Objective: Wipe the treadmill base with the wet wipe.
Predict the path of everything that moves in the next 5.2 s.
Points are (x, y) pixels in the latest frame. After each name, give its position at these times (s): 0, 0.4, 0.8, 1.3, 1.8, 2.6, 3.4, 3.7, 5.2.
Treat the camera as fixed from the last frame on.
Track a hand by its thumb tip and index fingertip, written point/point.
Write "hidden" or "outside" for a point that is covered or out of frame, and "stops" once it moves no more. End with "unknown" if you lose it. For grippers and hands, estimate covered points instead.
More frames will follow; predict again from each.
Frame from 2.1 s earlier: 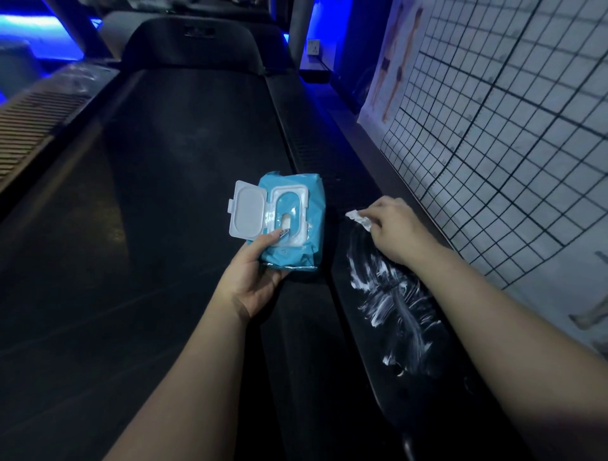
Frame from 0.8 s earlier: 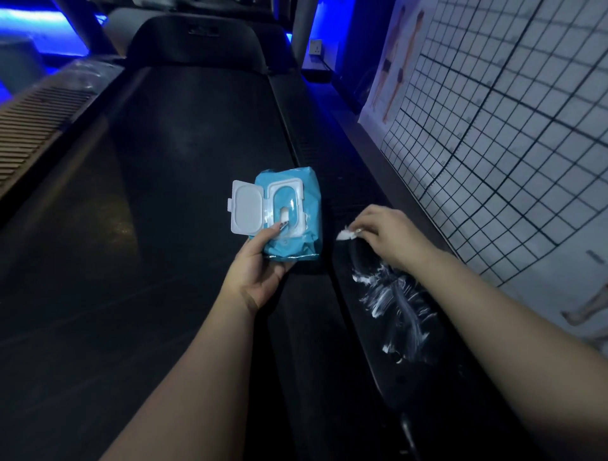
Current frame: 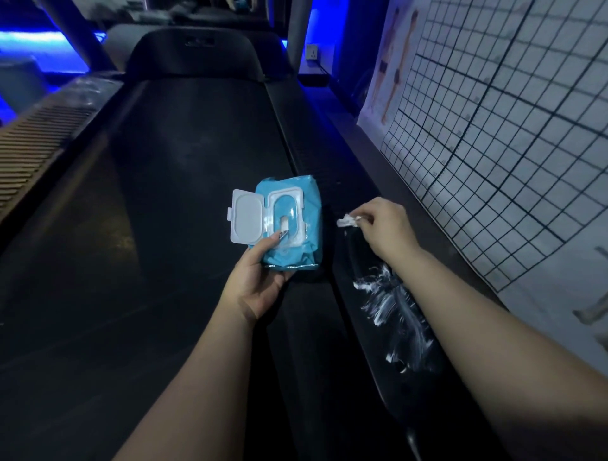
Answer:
blue wet wipe pack: (288, 222) (288, 223) (293, 227) (296, 226) (293, 228) (293, 226) (295, 241) (301, 241) (301, 243)
crumpled white wet wipe: (348, 221) (346, 263) (356, 275) (377, 250) (396, 300) (387, 266) (413, 279) (405, 273) (410, 353)
left hand: (283, 237)/(291, 228) (284, 238)/(293, 230) (288, 240)/(290, 231) (290, 239)/(294, 227) (289, 240)/(294, 231) (288, 237)/(293, 229) (287, 258)/(298, 247) (292, 255)/(301, 244) (294, 255)/(303, 245)
right hand: (362, 218)/(353, 215) (357, 256)/(345, 258) (366, 261)/(355, 264) (392, 245)/(379, 245) (408, 291)/(396, 294) (401, 268)/(392, 265) (420, 277)/(416, 268) (422, 281)/(410, 280) (432, 350)/(408, 354)

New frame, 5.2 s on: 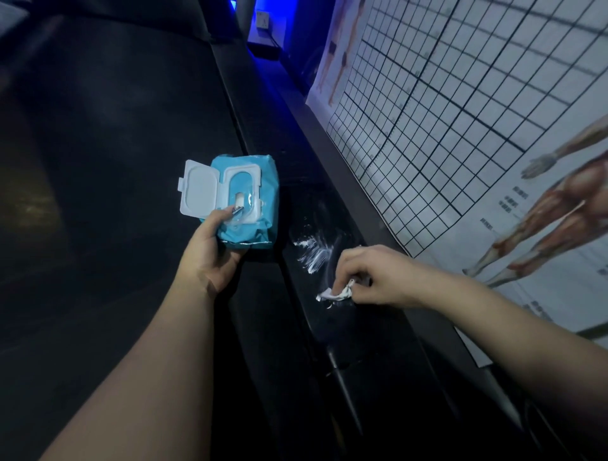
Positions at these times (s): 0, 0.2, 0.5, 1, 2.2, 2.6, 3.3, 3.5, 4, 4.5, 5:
crumpled white wet wipe: (336, 293) (335, 264) (304, 218) (309, 251) (318, 273) (294, 235) (313, 235) (296, 237) (320, 258) (305, 268) (311, 236)
right hand: (353, 289)/(334, 294) (340, 263)/(333, 258) (317, 213)/(303, 210) (328, 247)/(309, 249) (333, 259)/(321, 273) (309, 222)/(294, 233) (310, 240)/(316, 238) (298, 230)/(300, 231) (313, 253)/(313, 249) (305, 266)/(304, 263) (313, 231)/(312, 230)

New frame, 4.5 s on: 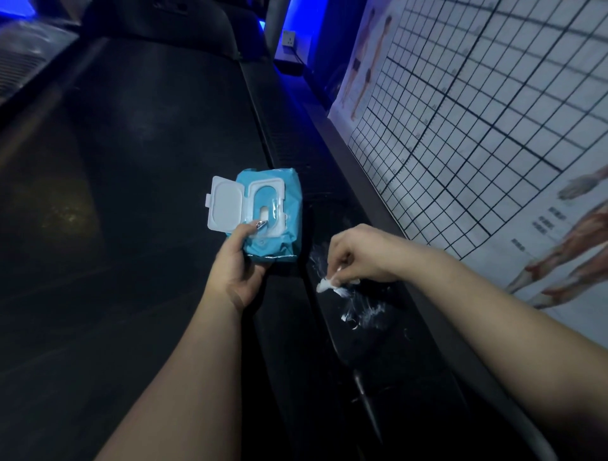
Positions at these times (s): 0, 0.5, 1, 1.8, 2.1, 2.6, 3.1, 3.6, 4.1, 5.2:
crumpled white wet wipe: (331, 286) (337, 253) (353, 306) (342, 292) (356, 323) (378, 272) (363, 316) (342, 290) (343, 309) (350, 289)
right hand: (330, 284)/(329, 281) (339, 249)/(338, 248) (355, 304)/(351, 300) (353, 291)/(347, 290) (369, 319)/(362, 321) (387, 273)/(385, 274) (362, 309)/(364, 306) (347, 282)/(350, 282) (350, 295)/(334, 288) (336, 300)/(342, 292)

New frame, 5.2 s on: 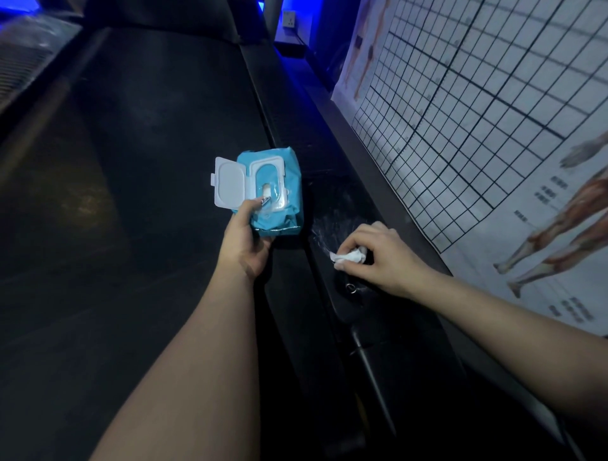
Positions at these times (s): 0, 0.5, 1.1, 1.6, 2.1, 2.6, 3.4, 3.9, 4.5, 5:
blue wet wipe pack: (270, 191) (270, 191) (269, 190) (269, 191) (269, 190) (269, 190) (266, 190) (238, 171) outside outside
crumpled white wet wipe: (349, 257) (353, 264) (350, 277) (345, 284) (351, 248) (340, 255) (348, 213) (358, 185) (22, 142) outside
left hand: (266, 202)/(270, 193) (266, 201)/(270, 193) (267, 201)/(271, 194) (266, 202)/(269, 193) (264, 201)/(269, 192) (265, 201)/(269, 192) (263, 202)/(269, 194) (238, 179)/(230, 178) outside outside
right hand: (335, 267)/(342, 260) (353, 277)/(350, 263) (353, 291)/(345, 275) (350, 290)/(340, 278) (359, 253)/(350, 243) (343, 270)/(339, 254) (344, 220)/(347, 211) (346, 192)/(355, 184) (33, 142)/(32, 143) outside

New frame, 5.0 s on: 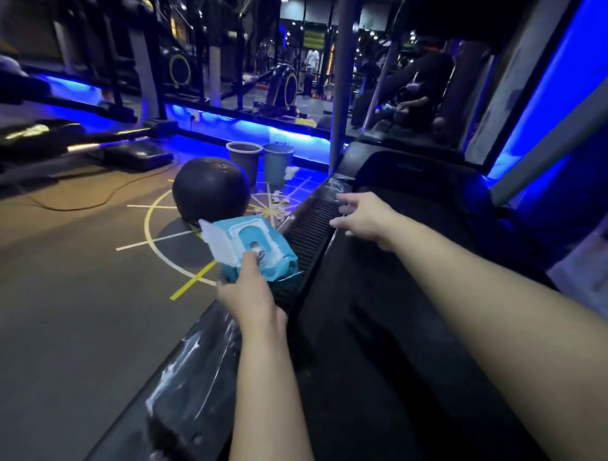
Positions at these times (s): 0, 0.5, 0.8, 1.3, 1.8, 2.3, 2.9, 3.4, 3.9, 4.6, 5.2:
blue wet wipe pack: (255, 248) (387, 273) (508, 338) outside outside (602, 456) (529, 423) (528, 419) (530, 422) (524, 416) (535, 424)
left hand: (262, 251)/(249, 254) (386, 283)/(376, 274) (507, 353)/(490, 331) outside/(607, 402) outside outside/(568, 426) (525, 430)/(513, 413) (526, 429)/(509, 407) (527, 428)/(512, 409) (521, 426)/(507, 407) (529, 432)/(517, 411)
right hand: (329, 226)/(338, 200) (429, 279)/(424, 276) (545, 345)/(554, 342) outside outside outside outside outside outside outside/(596, 421) outside

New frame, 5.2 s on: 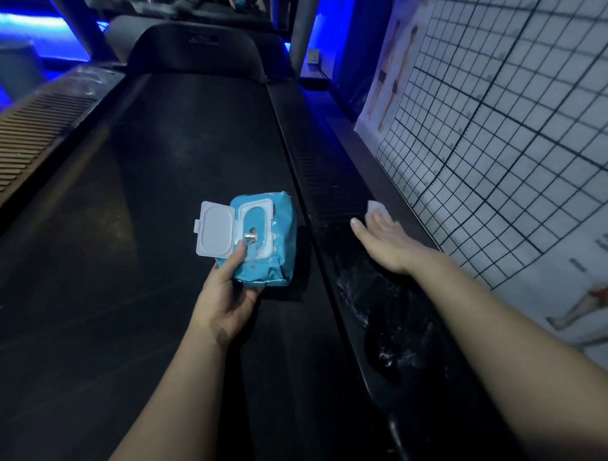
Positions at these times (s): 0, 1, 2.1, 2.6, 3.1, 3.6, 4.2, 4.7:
flat white wet wipe: (377, 213) (337, 219) (375, 238) (362, 285) (361, 286) (371, 250) (378, 294) (379, 283)
left hand: (247, 246)/(253, 234) (238, 243)/(248, 233) (245, 246)/(252, 236) (244, 248)/(251, 237) (246, 247)/(254, 238) (246, 248)/(256, 238) (257, 247)/(267, 238) (261, 246)/(269, 239)
right hand: (353, 223)/(368, 208) (304, 238)/(304, 214) (362, 250)/(357, 225) (340, 318)/(320, 290) (324, 290)/(353, 254) (337, 247)/(373, 224) (336, 285)/(381, 261) (343, 277)/(402, 253)

